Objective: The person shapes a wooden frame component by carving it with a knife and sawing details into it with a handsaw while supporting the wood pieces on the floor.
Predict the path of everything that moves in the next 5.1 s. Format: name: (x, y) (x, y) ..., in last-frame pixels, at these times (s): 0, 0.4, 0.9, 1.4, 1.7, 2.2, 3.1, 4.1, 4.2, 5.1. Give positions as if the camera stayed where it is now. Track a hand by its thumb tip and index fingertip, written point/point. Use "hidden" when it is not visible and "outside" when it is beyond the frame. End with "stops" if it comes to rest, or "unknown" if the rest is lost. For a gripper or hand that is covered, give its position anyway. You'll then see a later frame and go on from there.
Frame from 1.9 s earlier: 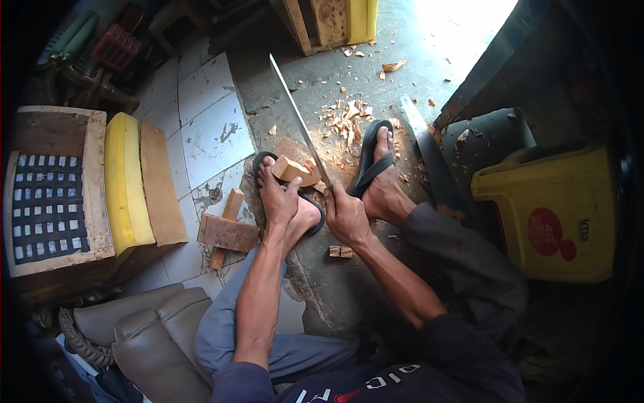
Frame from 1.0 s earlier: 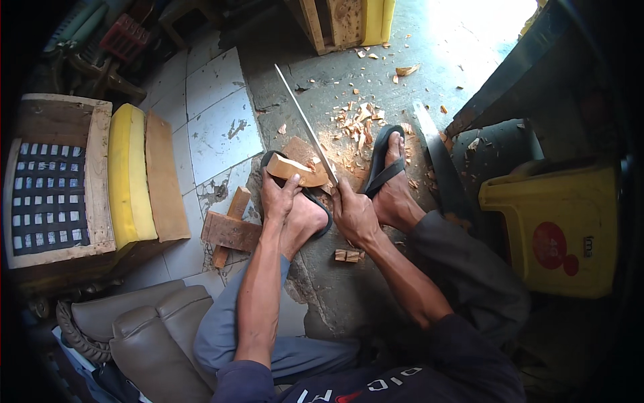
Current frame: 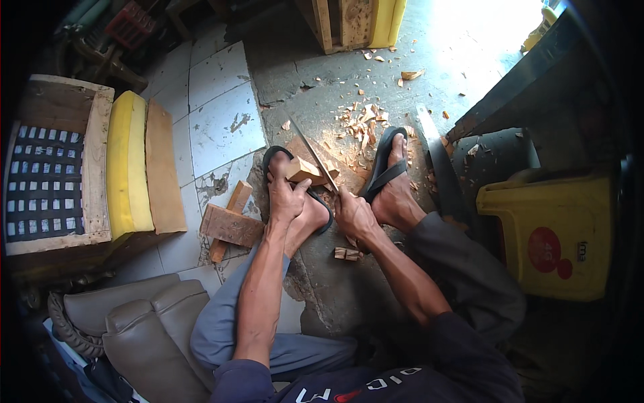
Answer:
long knife with wooden handle: (322, 168) (322, 168) (320, 154) (322, 169) (323, 167) (324, 180) (327, 176) (332, 172) stops
curved wooden frame piece: (306, 172) (308, 176) (309, 180) (313, 185) (309, 187) (312, 185) (309, 189) (318, 190) (316, 186) (321, 190)
left hand: (312, 182)/(284, 154) (310, 184)/(293, 162) (311, 189)/(300, 167) (310, 190)/(307, 175) (308, 190)/(305, 175) (311, 194)/(300, 177) (307, 197)/(298, 187) (314, 200)/(311, 190) (314, 199)/(312, 190) (317, 204)/(321, 190)
right hand: (336, 196)/(343, 193) (337, 198)/(340, 193) (337, 199)/(342, 195) (338, 201)/(343, 190) (339, 202)/(342, 198) (339, 204)/(342, 196) (342, 208)/(348, 208) (344, 204)/(351, 203) (346, 204)/(353, 207) (345, 204)/(347, 198)

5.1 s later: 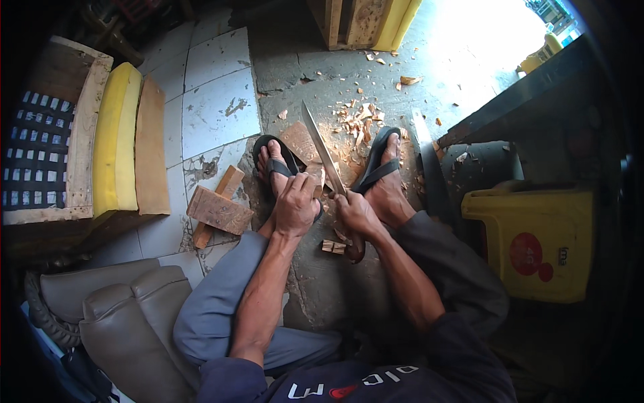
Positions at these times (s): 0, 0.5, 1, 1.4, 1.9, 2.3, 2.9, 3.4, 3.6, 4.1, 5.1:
long knife with wooden handle: (329, 166) (326, 166) (328, 164) (312, 159) (317, 142) (312, 153) (317, 153) (314, 147) (317, 151) (306, 142) (320, 157)
curved wooden frame piece: (316, 180) (312, 180) (315, 180) (310, 178) (310, 168) (309, 166) (303, 157) (298, 150) (303, 150) (303, 149) (295, 148)
left hand: (311, 194)/(317, 180) (312, 195)/(314, 183) (313, 190)/(313, 181) (307, 184)/(306, 173) (302, 183)/(289, 156) (302, 175)/(291, 160) (302, 163)/(286, 150) (303, 155)/(286, 145) (305, 151)/(288, 142) (301, 151)/(281, 141) (290, 150)/(274, 138)
right hand: (337, 197)/(338, 192) (333, 195)/(332, 199) (335, 196)/(334, 194) (334, 197)/(337, 192) (333, 193)/(336, 185) (329, 195)/(333, 189) (326, 182)/(331, 181) (327, 180)/(330, 176) (327, 181)/(331, 178) (326, 178)/(329, 171) (332, 176)/(332, 180)

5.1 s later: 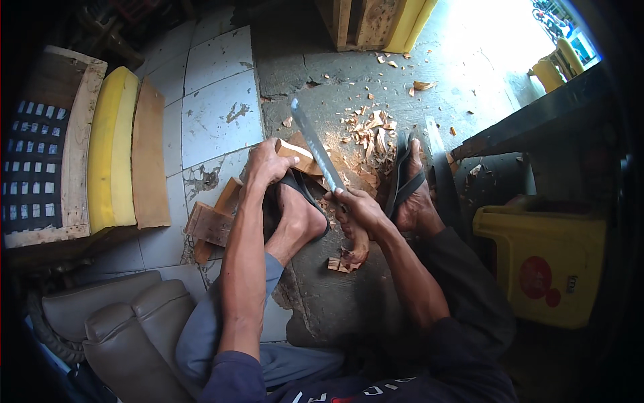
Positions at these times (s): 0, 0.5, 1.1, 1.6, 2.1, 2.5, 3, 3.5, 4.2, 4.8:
long knife with wooden handle: (328, 169) (334, 135) (325, 139) (333, 150) (334, 162) (330, 140) (338, 140) (328, 149) (397, 189) (372, 232)
curved wooden frame piece: (301, 158) (311, 162) (312, 161) (313, 160) (315, 161) (311, 162) (311, 164) (315, 166) (298, 214) (292, 259)
left hand: (296, 161)/(279, 147) (296, 165)/(286, 157) (296, 165)/(285, 156) (298, 166)/(286, 154) (303, 167)/(289, 156) (302, 169)/(289, 156) (303, 175)/(291, 162) (306, 180)/(296, 165) (261, 200)/(273, 178) (266, 202)/(287, 198)
right hand: (340, 190)/(340, 193) (348, 185)/(350, 180) (343, 180)/(348, 179) (348, 188)/(354, 189) (348, 190)/(354, 193) (345, 188)/(351, 191) (346, 191)/(350, 190) (347, 193)/(351, 192) (392, 237)/(387, 227) (378, 270)/(376, 260)

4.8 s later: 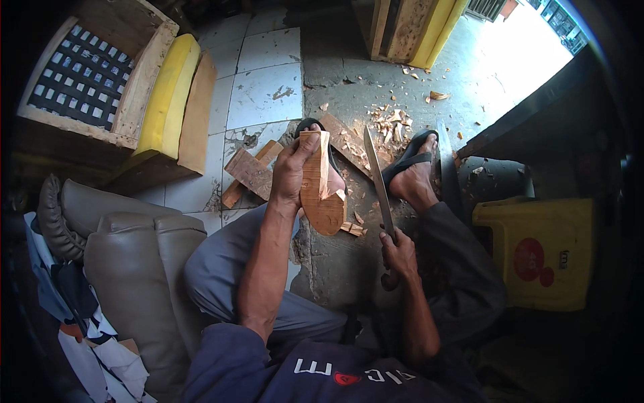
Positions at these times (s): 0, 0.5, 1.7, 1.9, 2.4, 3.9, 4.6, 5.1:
long knife with wooden handle: (382, 201) (381, 204) (379, 217) (380, 208) (399, 223) (386, 215) (375, 157) (377, 148)
curved wooden frame piece: (319, 186) (321, 187) (318, 183) (321, 187) (360, 215) (342, 143) (335, 148) (334, 145)
left hand: (310, 133)/(323, 139) (314, 137)/(326, 138) (294, 143)/(311, 132) (302, 159)/(309, 145) (312, 222)/(304, 217) (331, 138)/(328, 128) (328, 154)/(315, 127) (329, 157)/(330, 141)
right hand: (384, 234)/(383, 228) (383, 237)/(382, 233) (383, 244)/(391, 233) (382, 240)/(398, 222) (320, 232)/(319, 200) (382, 244)/(390, 236) (373, 198)/(376, 187) (376, 186)/(377, 178)

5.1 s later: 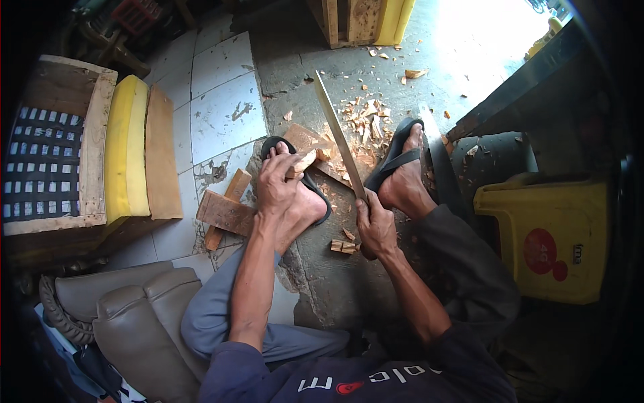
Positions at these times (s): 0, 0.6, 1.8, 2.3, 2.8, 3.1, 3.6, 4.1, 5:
long knife with wooden handle: (350, 166) (363, 180) (442, 162) stops
curved wooden frame piece: (305, 161) (323, 169) (313, 151) (310, 144) (316, 149) (313, 147) (321, 142) (320, 141) (316, 143)
handsaw with blue and yellow handle: (442, 166) (442, 166) (442, 166) (438, 189) (508, 183) (520, 230) (378, 226) (377, 218) (369, 214)
left hand: (303, 175)/(300, 158) (327, 204)/(330, 186) (294, 147)/(292, 138) (299, 148)/(288, 138) (302, 156)/(294, 141) (303, 155)/(298, 138) (312, 147)/(303, 132) (305, 135)/(297, 135) (304, 138)/(298, 134)
right hand: (360, 200)/(360, 189) (368, 214)/(371, 204) (453, 214)/(455, 208) (448, 237)/(454, 229) (516, 246)/(519, 231) (476, 320)/(503, 291) (371, 287)/(389, 250) (365, 299)/(383, 260) (359, 283)/(377, 242)

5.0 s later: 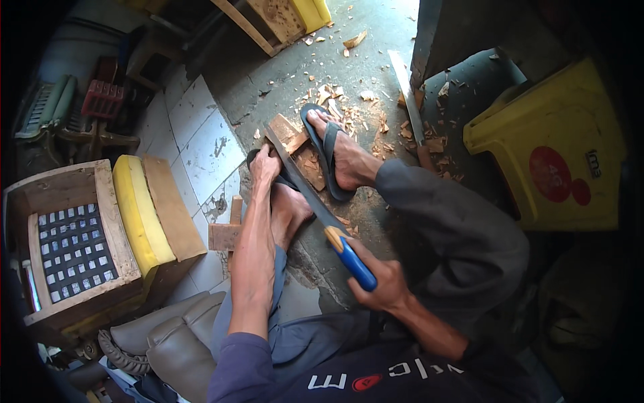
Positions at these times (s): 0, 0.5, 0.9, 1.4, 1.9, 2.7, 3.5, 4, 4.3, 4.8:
curved wooden frame piece: (293, 144) (297, 140) (294, 141) (302, 137) (291, 145) (301, 136) (276, 120) (278, 118) (302, 134) (300, 145)
handsaw with blue and yellow handle: (313, 200) (302, 173) (317, 197) (297, 159) (305, 189) (291, 151) (311, 177) (368, 122) (348, 166) (311, 193)
left hand: (277, 145)/(272, 143) (285, 144)/(277, 139) (277, 145)/(270, 141) (282, 149)/(277, 144) (274, 150)/(270, 144) (275, 148)/(271, 141) (269, 159)/(261, 153) (296, 126)/(271, 132) (291, 150)/(280, 132) (287, 162)/(276, 151)
right hand: (345, 265)/(343, 223) (339, 249)/(335, 209) (345, 257)/(343, 218) (328, 232)/(322, 194) (336, 241)/(330, 201) (319, 214)/(315, 175) (335, 232)/(331, 194) (424, 230)/(428, 174) (396, 242)/(394, 195) (346, 265)/(345, 222)

